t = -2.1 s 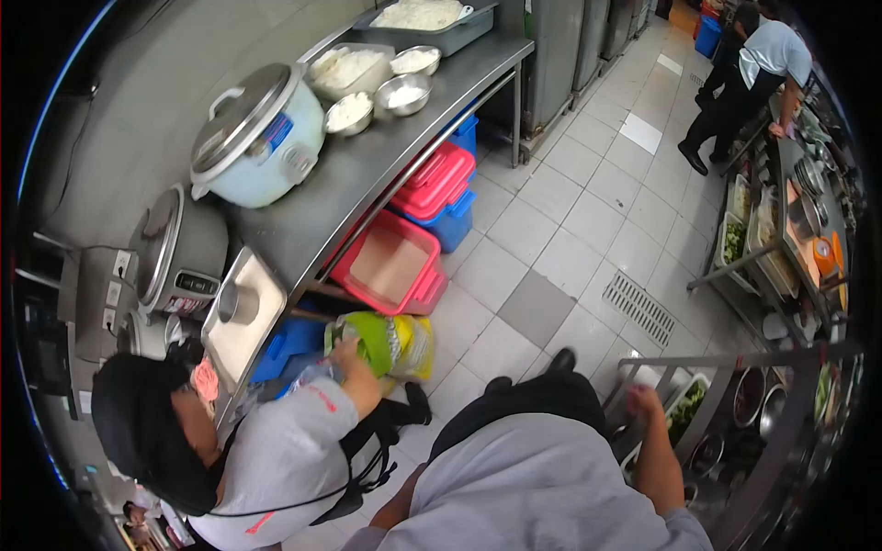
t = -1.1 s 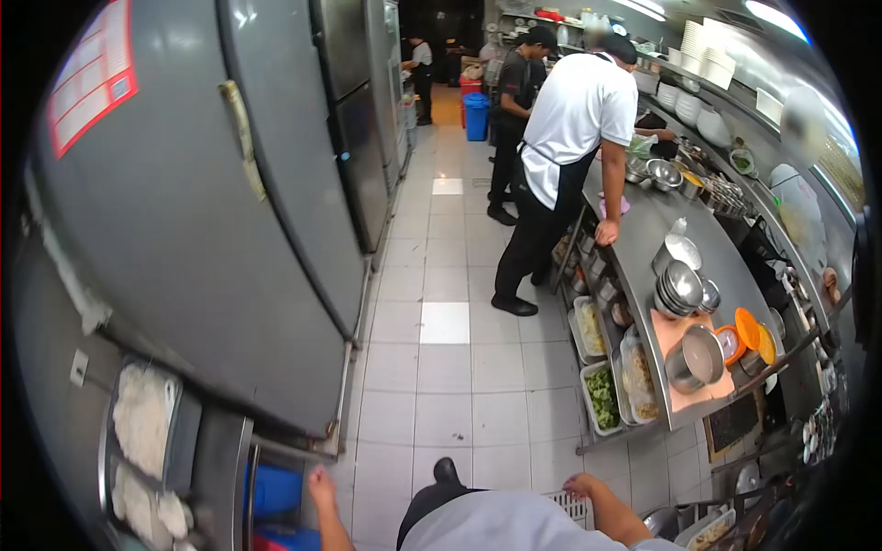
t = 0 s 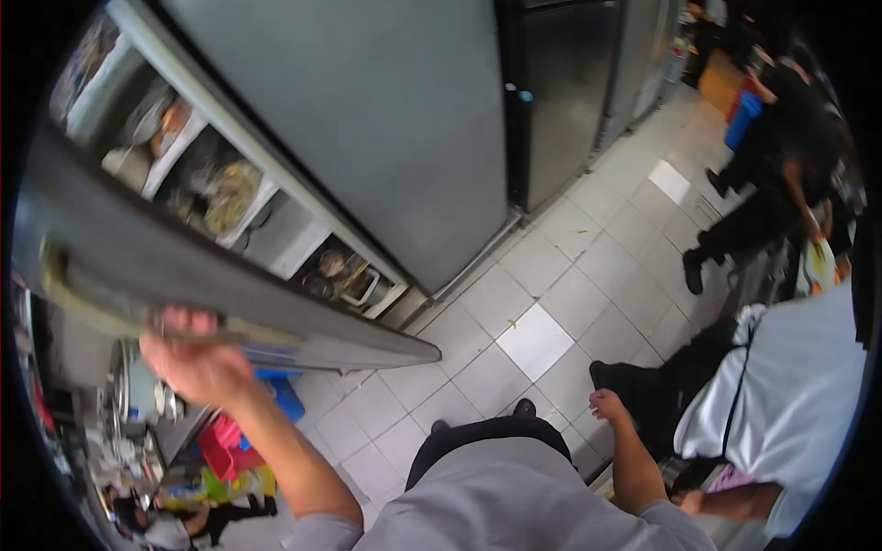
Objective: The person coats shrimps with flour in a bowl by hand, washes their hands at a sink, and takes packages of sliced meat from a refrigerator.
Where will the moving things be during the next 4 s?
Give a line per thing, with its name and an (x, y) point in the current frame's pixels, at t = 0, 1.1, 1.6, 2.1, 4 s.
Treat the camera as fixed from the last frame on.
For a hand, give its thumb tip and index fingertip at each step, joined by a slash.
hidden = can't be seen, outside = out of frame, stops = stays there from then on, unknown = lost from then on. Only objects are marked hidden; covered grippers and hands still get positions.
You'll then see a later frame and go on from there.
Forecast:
grey freezer door with dark edge: (386, 131) (386, 131) (386, 131) (386, 131) (426, 35)
right hand: (589, 397)/(589, 397) (445, 321)/(446, 311) (395, 288)/(398, 286) (504, 223)/(498, 222) (549, 160)/(554, 165)

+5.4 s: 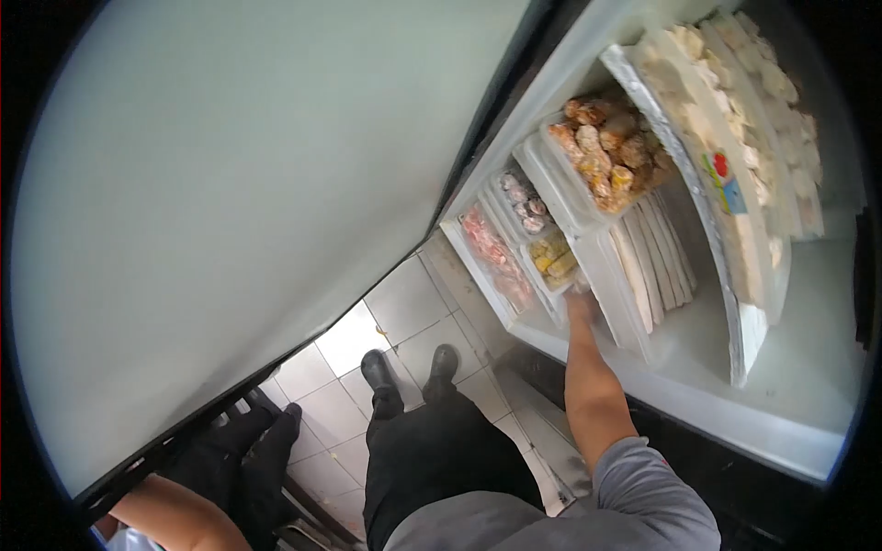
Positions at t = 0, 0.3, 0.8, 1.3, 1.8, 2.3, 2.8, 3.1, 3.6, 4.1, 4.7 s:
grey freezer door with dark edge: (234, 193) (242, 205) (242, 212) (253, 169) (124, 225) stops
bag of pale pink sliced meat: (584, 292) (588, 290) (592, 295) (549, 351) (478, 392) (406, 416) (433, 419) (442, 437) (460, 411) (483, 388) (478, 372)
left hand: (147, 494)/(149, 487) (153, 490)/(155, 485) (141, 467)/(144, 463) (113, 389)/(118, 386) (370, 423)/(397, 405) (384, 437)/(386, 401) (407, 442)/(394, 399) (415, 472)/(408, 427) (387, 442)/(408, 412) (427, 416)/(445, 383) (446, 393)/(449, 360)
right hand: (559, 289)/(584, 282) (576, 283)/(595, 281) (582, 293)/(591, 290) (549, 370)/(563, 357) (492, 423)/(494, 404) (461, 455)/(467, 414) (463, 430)/(464, 407) (485, 429)/(478, 413) (521, 410)/(498, 407) (519, 409)/(509, 391) (648, 345)/(623, 329)

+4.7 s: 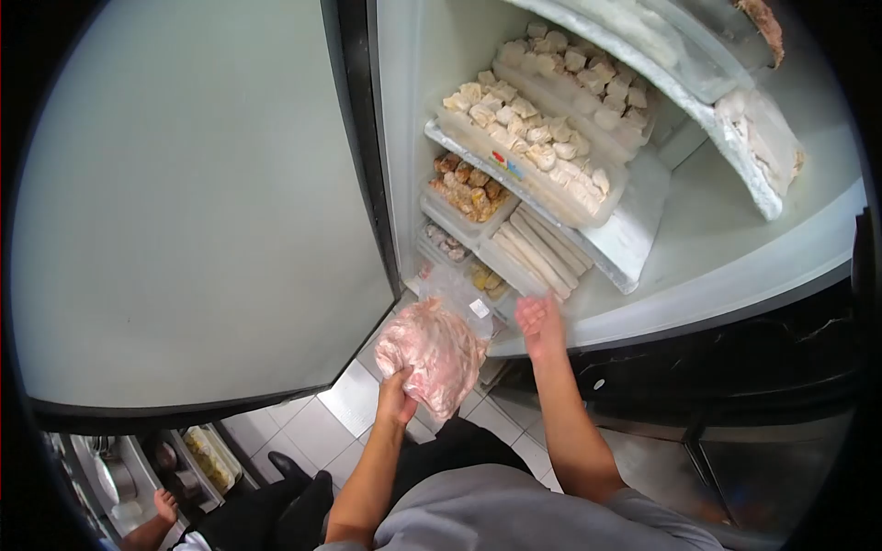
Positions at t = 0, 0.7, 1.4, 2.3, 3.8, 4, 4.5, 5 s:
bag of pale pink sliced meat: (433, 353) (485, 342) (519, 289) (543, 297) stops
flat pack of pink sliced meat: (459, 299) (459, 299) (459, 299) (459, 299) (463, 305) (455, 341) (401, 429) (386, 453)
left hand: (410, 366)/(411, 349) (457, 341)/(465, 328) (508, 284)/(485, 273) (403, 385)/(412, 386) (392, 459)/(392, 459) (373, 434)/(380, 435) (384, 438)/(387, 433) (382, 459)/(375, 455)
right hand: (546, 293)/(535, 295) (594, 269)/(561, 269) (590, 266)/(569, 261) (528, 309)/(516, 311) (487, 317)/(484, 316) (478, 352)/(477, 349) (427, 409)/(426, 408) (455, 291)/(455, 296)

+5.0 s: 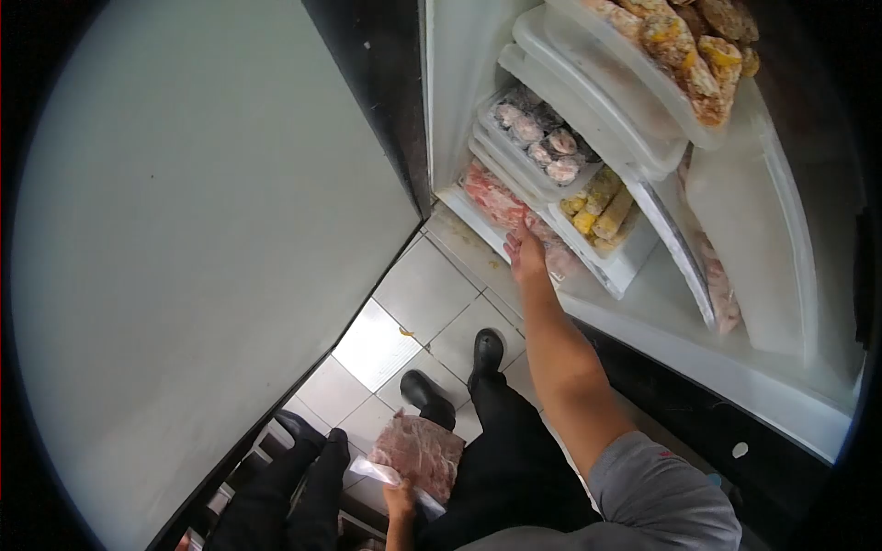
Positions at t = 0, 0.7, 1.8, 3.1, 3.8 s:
flat pack of pink sliced meat: (416, 455) (418, 452) (329, 491) (324, 505) (406, 478)
flat pack of red and white sliced meat: (499, 201) (501, 218) outside (585, 516) (608, 515)
left hand: (412, 474)/(403, 465) (415, 473)/(407, 459) (331, 505)/(310, 488) (307, 541)/(291, 519) (410, 542)/(414, 527)
right hand: (522, 217)/(518, 220) (530, 228)/(531, 221) outside/(472, 539) (605, 511)/(609, 494) (622, 512)/(624, 497)

